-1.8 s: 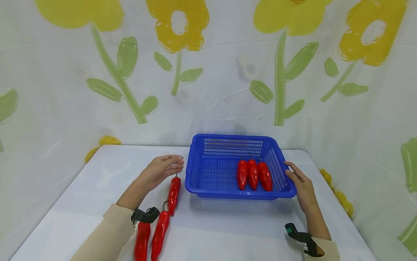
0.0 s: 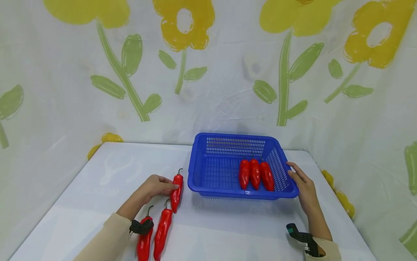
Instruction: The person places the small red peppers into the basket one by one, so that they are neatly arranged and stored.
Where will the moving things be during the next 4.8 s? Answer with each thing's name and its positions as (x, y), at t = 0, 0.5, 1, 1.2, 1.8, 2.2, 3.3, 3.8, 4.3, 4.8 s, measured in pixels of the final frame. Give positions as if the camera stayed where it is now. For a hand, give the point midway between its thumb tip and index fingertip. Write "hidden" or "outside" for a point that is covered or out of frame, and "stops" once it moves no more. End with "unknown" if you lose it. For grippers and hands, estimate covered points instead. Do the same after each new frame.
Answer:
small red pepper: (177, 191) (176, 185) (173, 180) (172, 178) (183, 166) (194, 160) (226, 154) (234, 157) (234, 162) (233, 169)
left hand: (172, 187) (172, 181) (169, 175) (168, 172) (178, 159) (189, 153) (223, 148) (231, 152) (231, 158) (229, 164)

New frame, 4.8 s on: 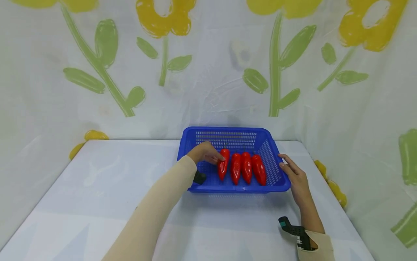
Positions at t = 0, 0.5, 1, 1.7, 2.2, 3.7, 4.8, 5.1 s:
small red pepper: (128, 246) (128, 246) (128, 246) (128, 246) (128, 246) (126, 251) (126, 239) (131, 226)
left hand: (220, 158) (222, 159) (224, 153) (208, 145) (177, 154) (128, 230) (126, 223) (131, 209)

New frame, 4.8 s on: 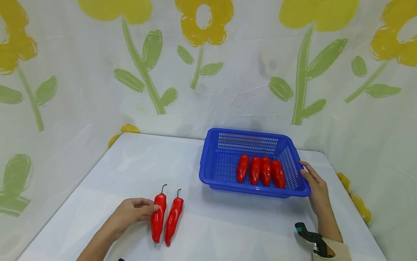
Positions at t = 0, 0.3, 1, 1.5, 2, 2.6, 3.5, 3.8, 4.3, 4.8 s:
small red pepper: (158, 217) (163, 205) (181, 183) (191, 170) (203, 162) (219, 153) (237, 151) (235, 155) (233, 163) (234, 167)
left hand: (154, 207) (159, 195) (176, 173) (186, 160) (199, 153) (215, 143) (234, 143) (232, 147) (230, 154) (233, 159)

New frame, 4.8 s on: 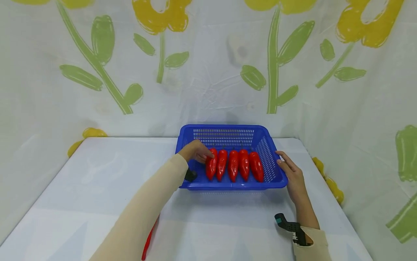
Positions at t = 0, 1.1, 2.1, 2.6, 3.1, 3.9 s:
left hand: (210, 156) (210, 147) (193, 147) (170, 159) (153, 178) (144, 206)

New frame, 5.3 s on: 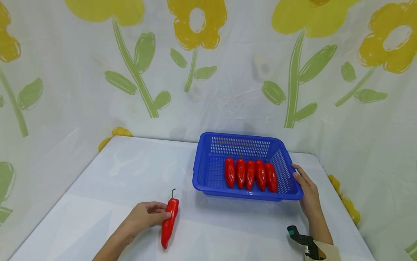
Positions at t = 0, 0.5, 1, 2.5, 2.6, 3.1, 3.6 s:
small red pepper: (169, 222) (173, 201) (183, 175) (220, 152) (221, 154) (221, 161) (220, 164)
left hand: (167, 213) (170, 191) (180, 167) (217, 147) (217, 148) (219, 157) (217, 158)

